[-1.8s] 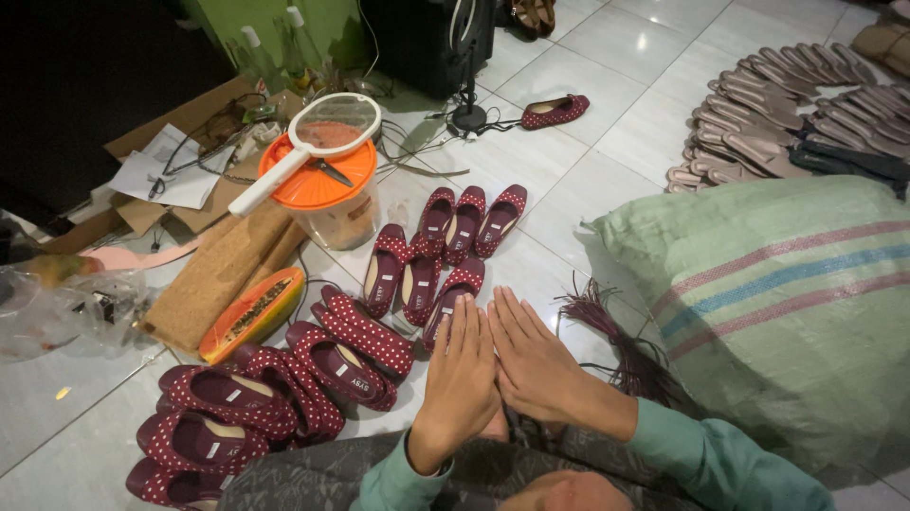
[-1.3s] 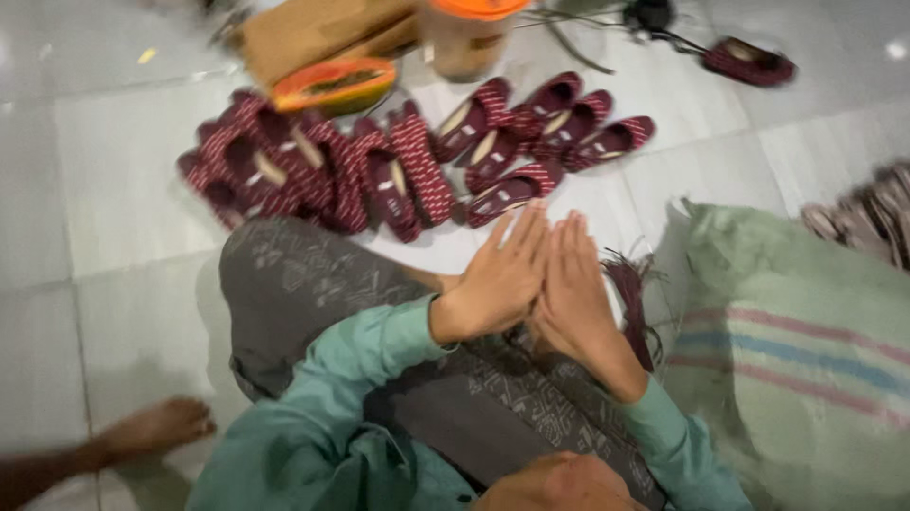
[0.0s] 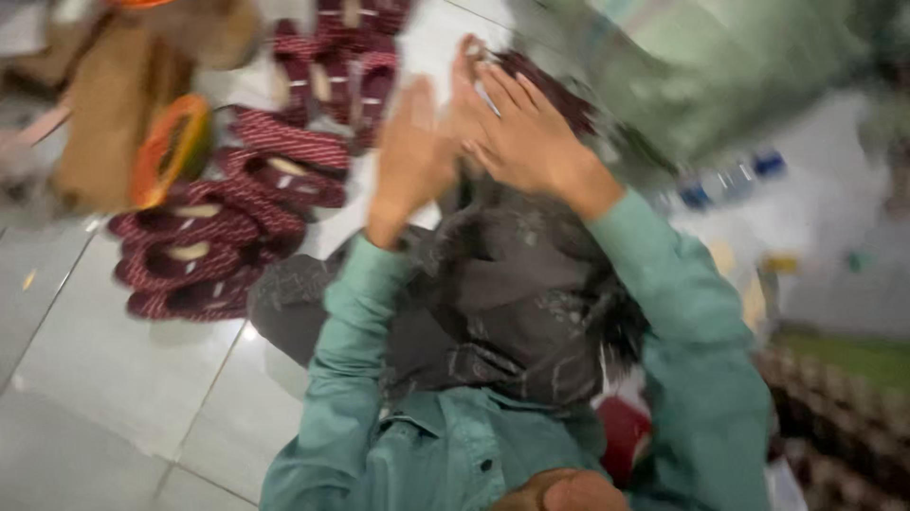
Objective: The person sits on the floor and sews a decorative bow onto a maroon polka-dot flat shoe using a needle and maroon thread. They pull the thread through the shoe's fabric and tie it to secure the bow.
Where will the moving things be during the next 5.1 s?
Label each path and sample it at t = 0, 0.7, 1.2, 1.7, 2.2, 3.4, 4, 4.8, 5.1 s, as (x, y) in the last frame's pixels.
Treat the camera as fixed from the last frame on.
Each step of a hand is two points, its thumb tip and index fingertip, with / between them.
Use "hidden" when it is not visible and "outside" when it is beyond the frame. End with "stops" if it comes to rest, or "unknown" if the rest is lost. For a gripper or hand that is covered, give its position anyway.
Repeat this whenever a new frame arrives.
maroon polka-dot flat shoe: (373, 97) (401, 117) (403, 127) (403, 207) (397, 221) (375, 215) stops
bundle of maroon cords: (555, 94) (587, 134) (582, 138) (563, 103) (462, 152) (468, 147) (460, 152) (500, 152) (484, 148)
single maroon cord: hidden hidden hidden hidden hidden hidden hidden (350, 160) (399, 186)
left hand: (447, 138)/(428, 82) (424, 164)/(402, 128) (417, 188)/(414, 168) (430, 247)/(421, 231) (433, 223)/(427, 223) (437, 183)/(432, 177) (451, 148)/(448, 155) (357, 165)/(356, 161) (417, 209)/(409, 204)
right hand: (474, 142)/(470, 80) (589, 165)/(611, 128) (584, 176)/(595, 146) (529, 76)/(525, 71) (422, 154)/(417, 148) (457, 151)/(462, 125) (452, 155)/(443, 132) (489, 146)/(487, 122) (415, 201)/(408, 203)

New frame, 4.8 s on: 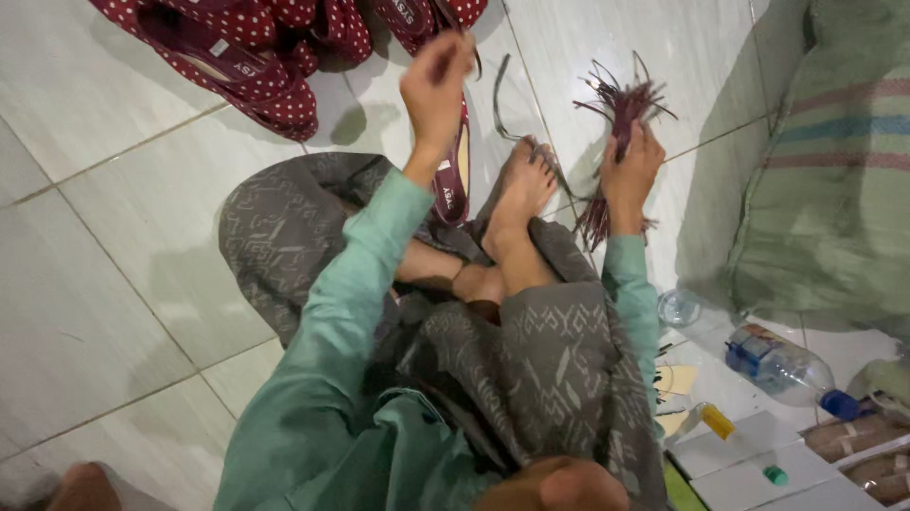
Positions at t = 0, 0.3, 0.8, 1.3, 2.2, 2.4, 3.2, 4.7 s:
maroon polka-dot flat shoe: (454, 163) (454, 163) (442, 134) (456, 125) (478, 154) stops
bundle of maroon cords: (619, 153) (600, 148) stops
single maroon cord: (462, 35) (491, 110) (511, 125) (547, 119) (547, 114) (550, 115) (551, 108) (504, 73)
left hand: (465, 50)/(468, 41) (493, 153)/(486, 140) (459, 120)/(452, 110) (448, 101)/(469, 99) (498, 170)/(493, 153) (502, 163)/(505, 157) (492, 161)/(490, 146) (497, 157)/(499, 154)
right hand: (610, 131)/(633, 106) (497, 144)/(484, 135) (512, 125)/(504, 127) (550, 128)/(538, 123) (554, 104)/(532, 103) (559, 109)/(536, 106) (508, 130)/(513, 123) (497, 137)/(506, 136)

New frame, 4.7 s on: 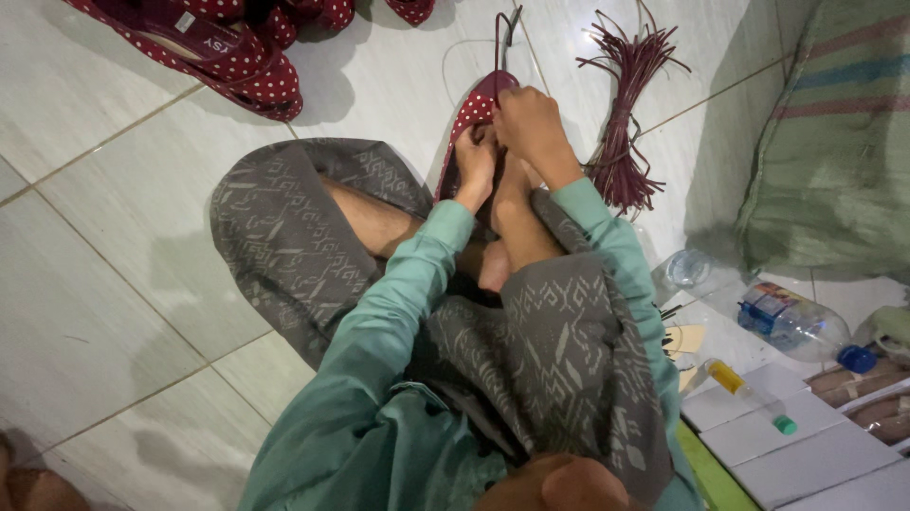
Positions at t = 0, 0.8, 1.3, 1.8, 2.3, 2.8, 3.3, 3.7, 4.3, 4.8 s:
single maroon cord: (500, 35) (471, 44) (468, 36) (473, 37) (476, 36) (482, 39) (490, 43) stops
left hand: (493, 128)/(495, 125) (491, 126)/(495, 128) (494, 131)/(497, 125) (491, 133)/(491, 126) (490, 135)/(494, 130) (486, 138)/(490, 133) (486, 146)/(487, 136) (485, 148)/(486, 135) (483, 169)/(480, 144) (482, 150)/(478, 120)
right hand: (495, 108)/(505, 107) (500, 108)/(499, 99) (498, 112)/(498, 100) (491, 112)/(493, 88) (496, 109)/(498, 91) (492, 123)/(489, 109) (494, 132)/(491, 123) (494, 138)/(494, 131) (499, 137)/(500, 125) (512, 116)/(515, 99)

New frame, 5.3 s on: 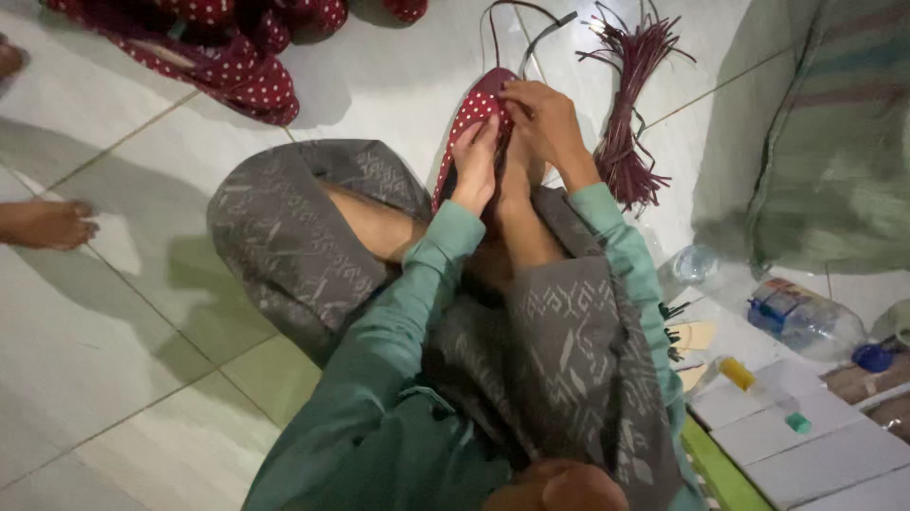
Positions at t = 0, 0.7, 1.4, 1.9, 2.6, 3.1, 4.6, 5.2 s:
maroon polka-dot flat shoe: (473, 133) (472, 126) (474, 127) (484, 135) (480, 141) (475, 140) (475, 157) (472, 165)
single maroon cord: (493, 14) (492, 18) (504, 21) (519, 23) (498, 20) (506, 144) (502, 120) (525, 110)
left hand: (493, 112)/(497, 109) (488, 112)/(498, 111) (493, 119)/(497, 117) (491, 129)/(496, 104) (490, 119)/(492, 110) (492, 106)/(494, 96) (485, 108)/(481, 104) (513, 108)/(511, 102)
right hand: (507, 99)/(502, 83) (495, 106)/(494, 96) (496, 110)/(501, 101) (521, 66)/(536, 49) (496, 64)/(501, 58) (504, 122)/(507, 130) (513, 106)/(500, 104) (523, 109)/(521, 85)

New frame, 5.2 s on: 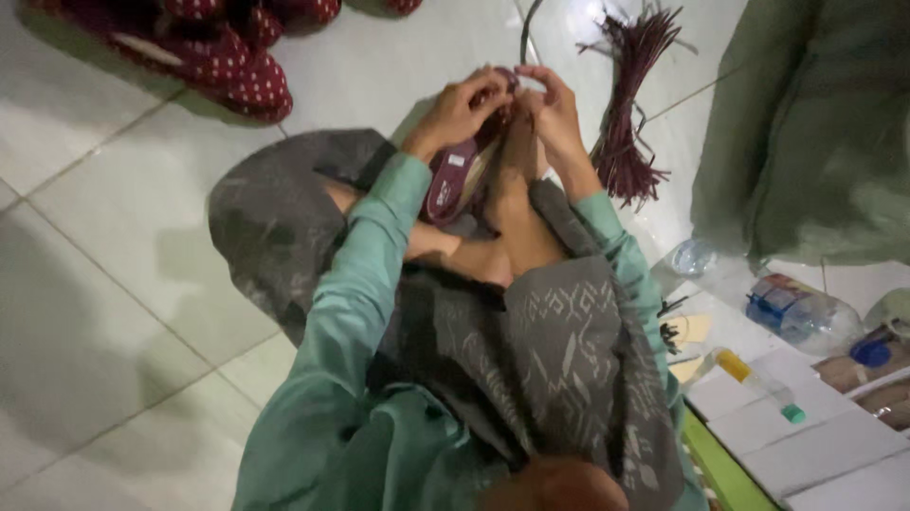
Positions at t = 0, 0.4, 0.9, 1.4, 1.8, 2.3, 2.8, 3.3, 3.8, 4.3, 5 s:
maroon polka-dot flat shoe: (468, 146) (473, 143) (469, 144) (462, 96) (466, 94) (470, 103) (464, 108) (554, 425) (578, 444) (572, 443) (571, 450)
single maroon cord: (520, 88) (540, 105) (520, 103) (501, 29) (514, 95) (486, 36) (466, 58) (595, 371) (630, 408) (590, 480) (591, 410)
left hand: (508, 86)/(506, 80) (507, 96)/(507, 84) (489, 71)/(490, 69) (458, 34)/(454, 32) (481, 44)/(478, 37) (483, 47)/(477, 35) (455, 2)/outside (530, 349)/(520, 339) (550, 391)/(538, 381) (556, 393)/(548, 382) (553, 401)/(548, 391)
right hand: (518, 87)/(516, 63) (525, 71)/(525, 50) (529, 106)/(522, 117) (517, 32)/(508, 46) (542, 147)/(544, 148) (482, 60)/(485, 51) (455, 69)/(457, 60) (645, 435)/(631, 410) (626, 440)/(632, 436) (581, 485)/(577, 504) (579, 447)/(576, 443)

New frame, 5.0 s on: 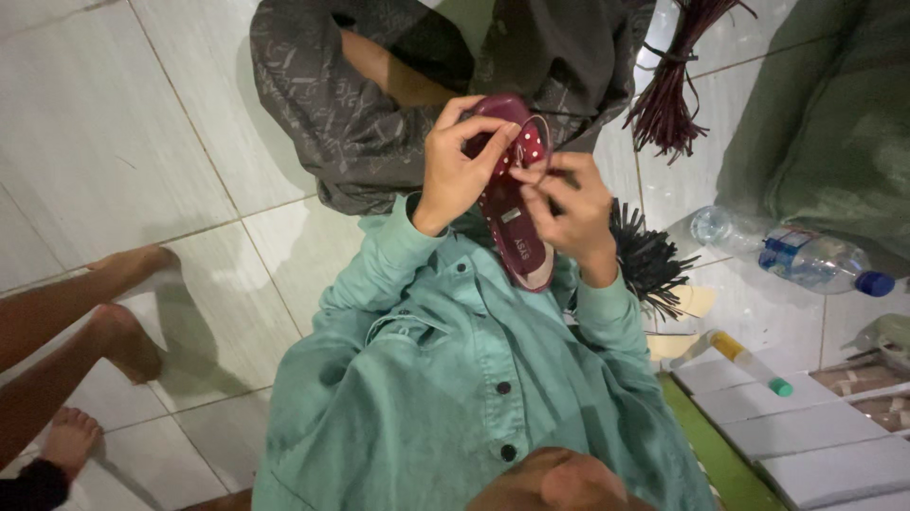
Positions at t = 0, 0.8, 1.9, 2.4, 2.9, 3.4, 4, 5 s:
single maroon cord: (542, 135) (536, 113) (550, 126) (544, 137) (529, 131) (534, 136) (533, 133) (567, 193)
right hand: (523, 187)/(521, 167) (510, 156)/(511, 145) (508, 170)/(520, 155) (517, 178)/(522, 174) (519, 173)/(516, 171) (517, 171)/(517, 161) (536, 152)/(530, 140) (617, 235)/(608, 225)

